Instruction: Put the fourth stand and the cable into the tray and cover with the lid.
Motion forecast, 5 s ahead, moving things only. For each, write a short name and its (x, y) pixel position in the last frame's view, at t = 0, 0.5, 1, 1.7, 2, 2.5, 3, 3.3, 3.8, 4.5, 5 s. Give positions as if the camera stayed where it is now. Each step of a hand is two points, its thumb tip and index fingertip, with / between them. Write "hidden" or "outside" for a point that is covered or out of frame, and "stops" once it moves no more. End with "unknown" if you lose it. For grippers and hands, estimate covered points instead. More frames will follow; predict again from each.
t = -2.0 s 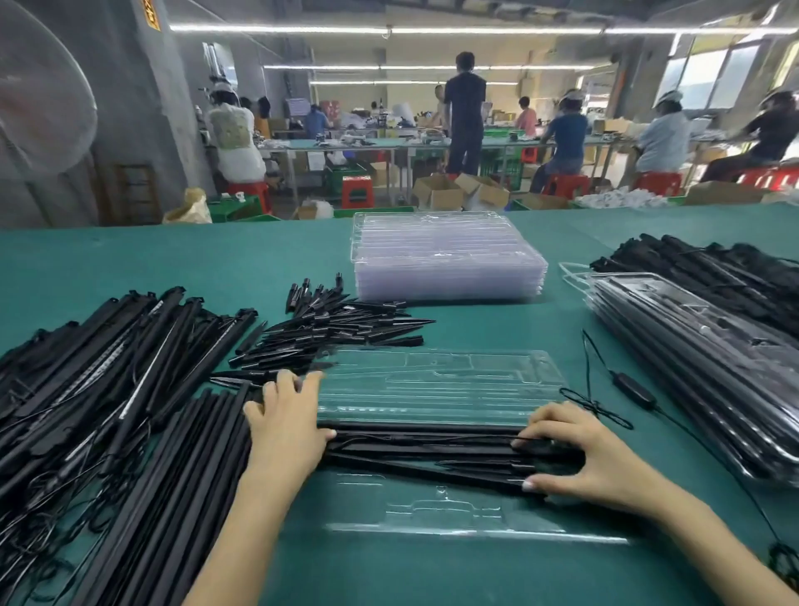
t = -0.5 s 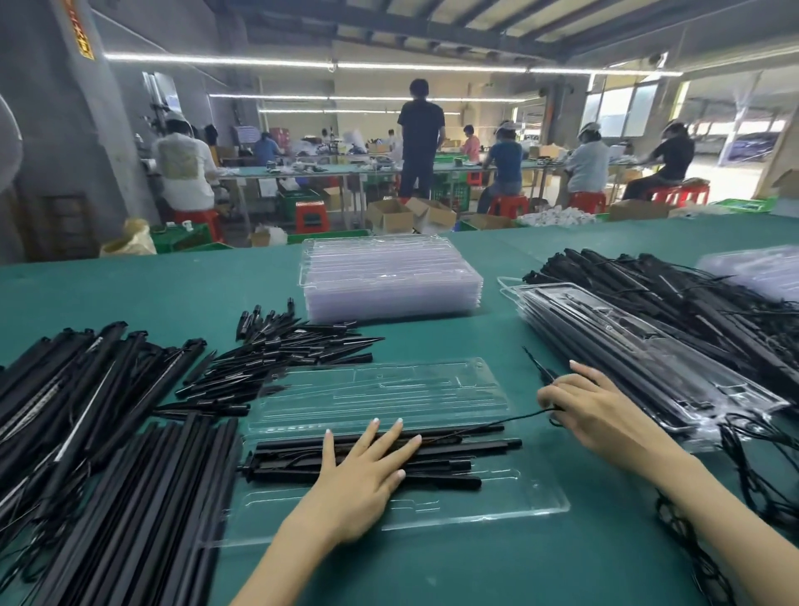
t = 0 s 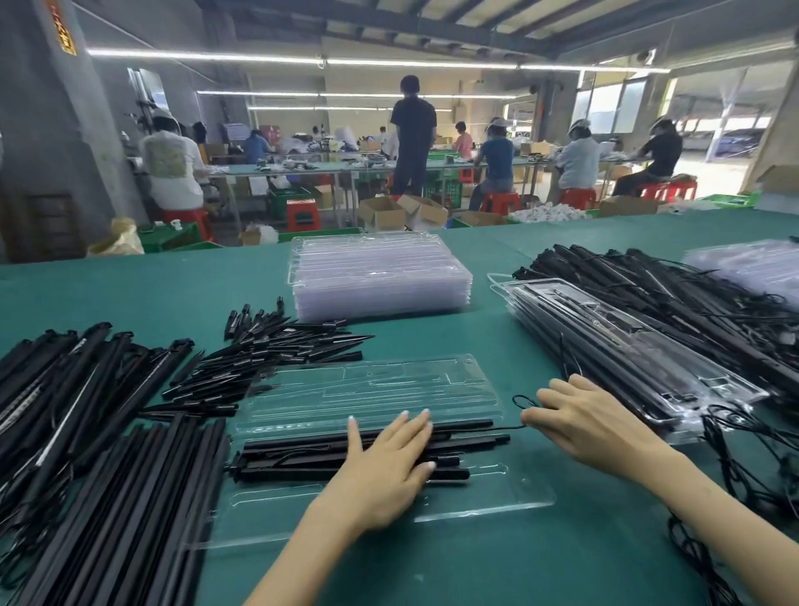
black cable with inline controller: (543, 406) (551, 395) (500, 382) (524, 383) (539, 386) (434, 457) (435, 475) (442, 507) (444, 511) (445, 505) (441, 505)
left hand: (430, 457)/(431, 415) (489, 462)/(483, 420) (606, 516)/(567, 466) (569, 414)/(575, 413) (562, 414)/(583, 432) (384, 494)/(374, 508) (354, 471)/(356, 453) (365, 506)/(384, 487) (368, 490)/(375, 490) (379, 494)/(389, 489) (380, 494)/(385, 487)
right hand: (536, 419)/(542, 429) (529, 458)/(482, 423) (501, 374)/(488, 356) (488, 316)/(485, 312) (515, 321)/(519, 305) (517, 386)/(492, 383) (500, 446)/(494, 440) (528, 457)/(497, 457) (531, 460)/(501, 464) (536, 458)/(502, 463) (537, 428)/(507, 409)

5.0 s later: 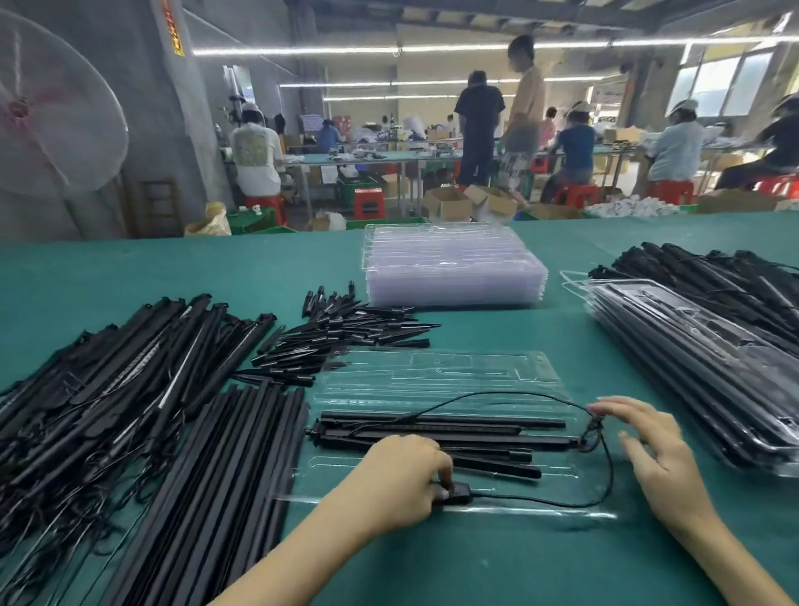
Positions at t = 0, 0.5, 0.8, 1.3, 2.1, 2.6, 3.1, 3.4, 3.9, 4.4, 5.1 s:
black cable with inline controller: (512, 497) (528, 495) (538, 503) (572, 504) (531, 486) (517, 489) (529, 493) (556, 493) (557, 500) (542, 456) (533, 439)
left hand: (448, 478)/(452, 472) (451, 481)/(457, 467) (470, 445)/(460, 382) (556, 520)/(536, 391) (499, 425)/(504, 398) (485, 421)/(494, 394) (520, 464)/(527, 449) (510, 432)/(504, 382) (519, 450)/(496, 391) (518, 476)/(492, 406) (519, 483)/(493, 406)
right hand: (620, 436)/(586, 411) (592, 438)/(591, 415) (618, 445)/(611, 399) (630, 447)/(587, 438) (590, 473)/(548, 474) (569, 488)/(547, 480) (559, 490)/(539, 471) (589, 429)/(579, 408) (613, 418)/(580, 384) (610, 442)/(590, 401) (611, 426)/(589, 410)

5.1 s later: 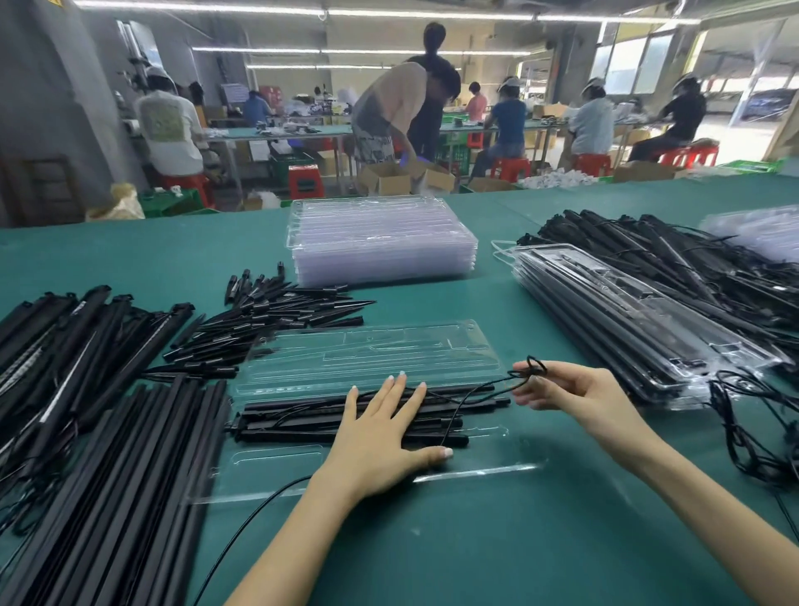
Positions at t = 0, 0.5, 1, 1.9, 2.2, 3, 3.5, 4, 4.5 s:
black cable with inline controller: (462, 406) (470, 410) (489, 432) (476, 456) (479, 457) (470, 459) (463, 459) (466, 459) (482, 454)
left hand: (449, 451)/(425, 378) (449, 440)/(445, 385) (456, 447)/(464, 394) (476, 455)/(467, 396) (475, 461)/(465, 396) (468, 443)/(463, 395) (435, 413)/(449, 380) (462, 450)/(479, 413) (459, 452)/(478, 418)
right hand: (531, 385)/(513, 372) (529, 390)/(518, 382) (521, 419)/(494, 427) (476, 453)/(463, 448) (480, 459)/(469, 462) (495, 466)/(482, 450) (489, 460)/(476, 451) (486, 466)/(471, 444) (514, 458)/(513, 434)

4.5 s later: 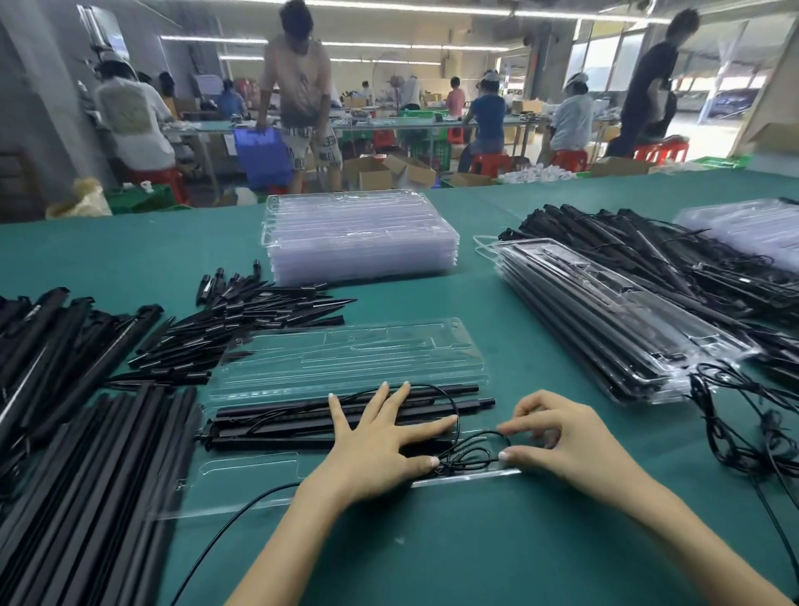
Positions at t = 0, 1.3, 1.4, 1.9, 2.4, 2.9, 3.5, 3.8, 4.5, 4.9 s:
black cable with inline controller: (464, 455) (481, 410) (488, 411) (471, 472) (461, 433) (507, 469) (514, 390) (506, 395) (491, 408) (468, 424)
left hand: (441, 454)/(460, 418) (442, 437)/(460, 403) (444, 441)/(469, 411) (431, 432)/(443, 393) (442, 451)/(419, 381) (504, 452)/(475, 351) (531, 450)/(459, 333) (531, 459)/(460, 340) (474, 399)/(489, 358) (445, 388)/(469, 376)
right hand: (497, 458)/(496, 433) (501, 375)/(498, 392) (512, 380)/(512, 402) (490, 464)/(500, 448) (487, 393)/(482, 394) (529, 407)/(542, 442) (582, 385)/(554, 369) (507, 398)/(510, 371) (504, 416)/(506, 392) (501, 425)/(481, 412)

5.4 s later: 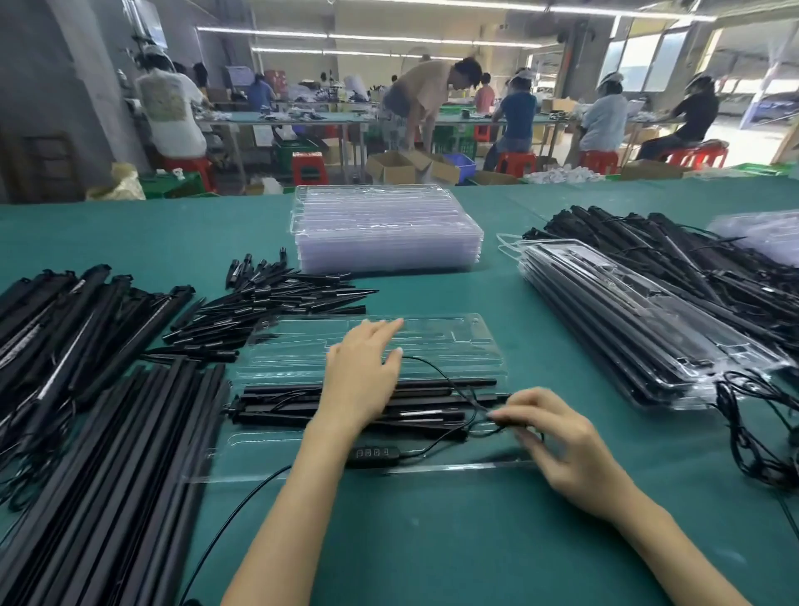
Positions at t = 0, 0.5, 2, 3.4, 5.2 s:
black cable with inline controller: (468, 427) (485, 416) (472, 424) (457, 456) (286, 473)
left hand: (396, 343)/(402, 313) (409, 400)/(406, 356) (411, 398)/(424, 374) (408, 398)/(423, 373) unknown
right hand: (512, 426)/(488, 413) (554, 403)/(553, 363) (527, 425)/(534, 448) (482, 452)/(466, 443) (268, 461)/(249, 445)

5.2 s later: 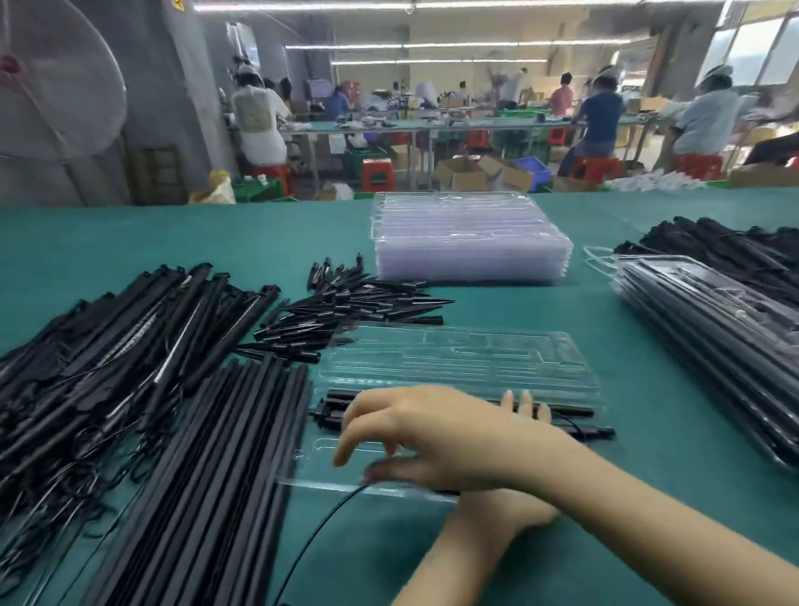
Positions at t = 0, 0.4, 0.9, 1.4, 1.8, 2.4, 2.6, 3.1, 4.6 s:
black cable with inline controller: (368, 485) (310, 452) (255, 422) (446, 478) stops
clear plastic tray with hinged lid: (456, 402) (456, 402) (456, 402) (458, 406) (453, 395) (465, 419) (455, 438) (452, 438) (494, 445)

